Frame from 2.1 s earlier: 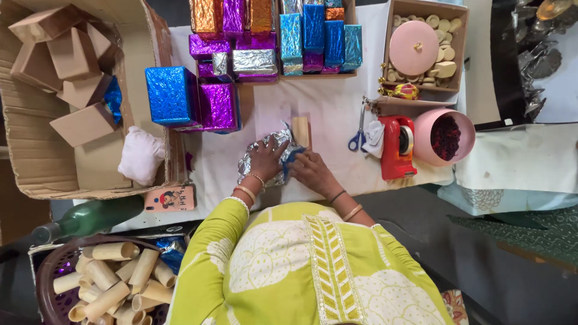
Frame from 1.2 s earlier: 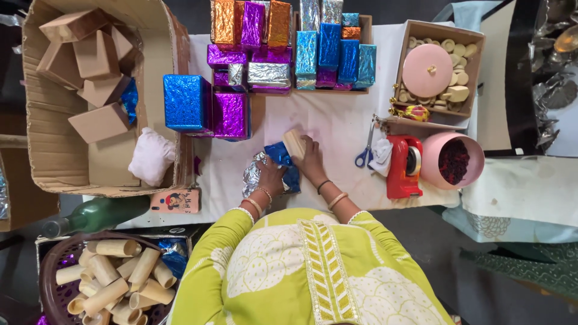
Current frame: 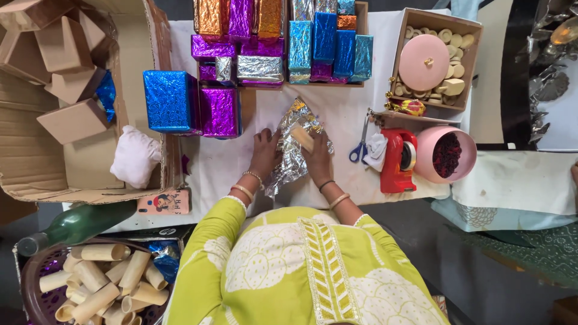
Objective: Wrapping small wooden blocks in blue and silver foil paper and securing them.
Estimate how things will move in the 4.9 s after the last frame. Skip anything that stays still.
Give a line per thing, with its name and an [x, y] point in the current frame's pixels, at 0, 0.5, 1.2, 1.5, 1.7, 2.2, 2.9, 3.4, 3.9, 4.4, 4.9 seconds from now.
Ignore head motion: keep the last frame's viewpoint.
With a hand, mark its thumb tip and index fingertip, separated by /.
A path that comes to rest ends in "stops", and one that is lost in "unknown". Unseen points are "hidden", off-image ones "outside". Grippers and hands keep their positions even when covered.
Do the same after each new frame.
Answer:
blue and silver foil sheet: [296, 147] [295, 145] [297, 143] [298, 150] [298, 149] [301, 147] [307, 131] stops
small wooden block: [303, 138] [292, 148] [296, 148] [296, 148] [297, 149] [300, 144] stops
left hand: [280, 157]/[279, 130] [270, 170]/[266, 150] [272, 177]/[268, 165] [269, 179]/[275, 168] [266, 177]/[276, 164] [273, 171]/[277, 167] [295, 134]/[294, 130] [289, 132]/[293, 129] [289, 133]/[297, 131] [288, 135]/[296, 132] [296, 149]/[293, 125]
right hand: [302, 149]/[310, 134] [296, 161]/[302, 137] [299, 162]/[307, 140] [298, 164]/[304, 139] [295, 162]/[305, 138] [301, 190]/[301, 166] [320, 151]/[324, 147] [324, 149]/[331, 145] [305, 159]/[306, 139] [303, 159]/[308, 136] [304, 159]/[317, 130]

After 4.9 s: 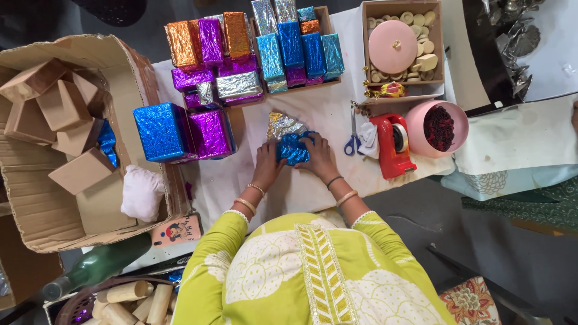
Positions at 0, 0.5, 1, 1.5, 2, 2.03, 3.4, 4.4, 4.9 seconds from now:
blue and silver foil sheet: [289, 139] [292, 146] [288, 157] [286, 157] [285, 153] stops
blue-handled scissors: [353, 135] [353, 135] [346, 136] [342, 154] [331, 196] [329, 195] [311, 190] [301, 185] [297, 183]
left hand: [285, 160]/[278, 139] [272, 169]/[274, 156] [264, 181]/[260, 177] [289, 201]/[273, 187] [296, 195]/[283, 181] [296, 195]/[283, 181] [299, 195]/[278, 179] stops
right hand: [295, 168]/[301, 139] [344, 150]/[350, 141] [345, 153]/[348, 142] [344, 168]/[345, 153] [336, 207]/[332, 200] [335, 206]/[330, 200] [313, 198]/[309, 197] [302, 194]/[304, 193] [297, 193]/[297, 189]

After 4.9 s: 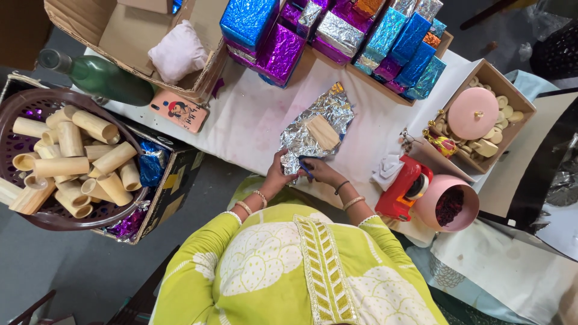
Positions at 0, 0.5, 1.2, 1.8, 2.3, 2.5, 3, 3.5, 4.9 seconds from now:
blue-handled scissors: [303, 165] [300, 159] [314, 174] [361, 175] [357, 180] stops
small foil scrap: hidden [288, 163] [278, 160] [276, 157] [301, 164] [302, 167] [292, 172] hidden hidden
left hand: [297, 176]/[287, 150] [298, 176]/[288, 150] [283, 169]/[280, 160] [278, 155]/[274, 155] [302, 163]/[298, 160] [302, 166]/[300, 163] [287, 170]/[291, 168] [146, 189]/[142, 188] [169, 186]/[151, 190]
right hand: [298, 173]/[298, 170] [292, 166]/[294, 163] [309, 185]/[309, 176] [350, 184]/[364, 177] [306, 177]/[310, 161] [302, 171]/[306, 164] [304, 176]/[306, 167] [332, 178]/[334, 173] [319, 148]/[324, 134]

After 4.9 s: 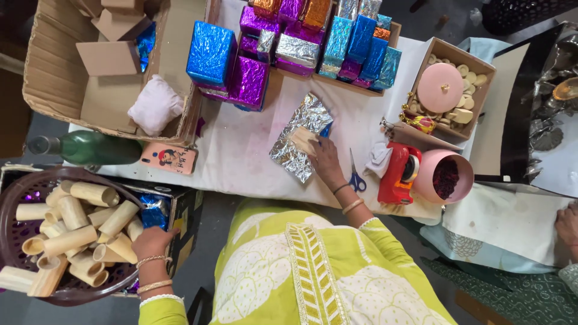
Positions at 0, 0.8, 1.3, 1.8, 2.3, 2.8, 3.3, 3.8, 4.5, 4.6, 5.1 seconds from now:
blue and silver foil sheet: [302, 138] [306, 144] [310, 146] [302, 145] [287, 136] [291, 138] [287, 136] [289, 148] [290, 153] stops
small wooden block: [304, 141] [309, 147] [309, 147] [301, 148] [288, 135] [292, 142] [290, 141] [287, 155] stops
blue-handled scissors: [355, 173] [355, 173] [355, 173] [355, 173] [355, 173] [354, 179] [342, 192] [331, 204] [325, 202] stops
left hand: [179, 229]/[162, 238] [269, 168]/[265, 155] [286, 170]/[287, 163] [281, 148]/[280, 139] [305, 148]/[304, 132] [301, 167]/[314, 157] [297, 167]/[315, 156] [291, 187]/[299, 181] [292, 191]/[313, 181] stops
right hand: [310, 156]/[311, 141] [330, 158]/[334, 151] [335, 163]/[338, 155] [319, 176]/[319, 171] [331, 183]/[334, 176] [345, 196]/[354, 182] [334, 207]/[339, 193] [327, 218]/[323, 211] [317, 215]/[316, 206] [319, 214]/[318, 204] [322, 213]/[319, 203]

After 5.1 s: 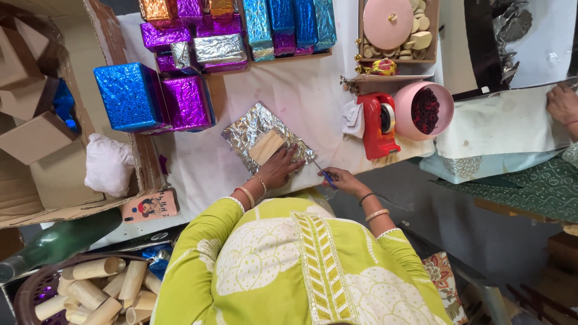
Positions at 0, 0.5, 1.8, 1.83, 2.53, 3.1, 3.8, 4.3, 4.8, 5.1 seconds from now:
blue-handled scissors: [323, 172] [320, 168] [312, 156] [312, 155] [309, 153] [315, 157] [307, 151] [306, 149] [317, 141] [346, 137]
right hand: [325, 182]/[318, 174] [319, 179]/[315, 171] [312, 168]/[312, 161] [311, 168]/[312, 161] [303, 165]/[313, 155] [308, 172]/[318, 158] [302, 164]/[310, 150] [300, 161]/[309, 148] [305, 153]/[319, 142] [333, 148]/[353, 130]

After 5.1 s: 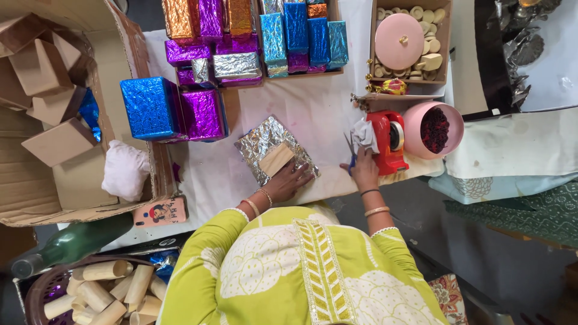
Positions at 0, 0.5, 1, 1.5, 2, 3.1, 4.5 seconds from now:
blue-handled scissors: [352, 154] [352, 161] [356, 165] stops
left hand: [294, 192]/[313, 174] [279, 188]/[283, 181] [260, 168]/[258, 157] [258, 150]/[253, 134] [263, 133]/[261, 131] [268, 161]/[273, 151] [265, 163]/[269, 159]
right hand: [340, 164]/[361, 148] [349, 176]/[354, 154] [304, 173]/[301, 146] [303, 165]/[308, 165] [282, 165]/[278, 141] [293, 155]/[289, 148] [294, 162]/[292, 158]

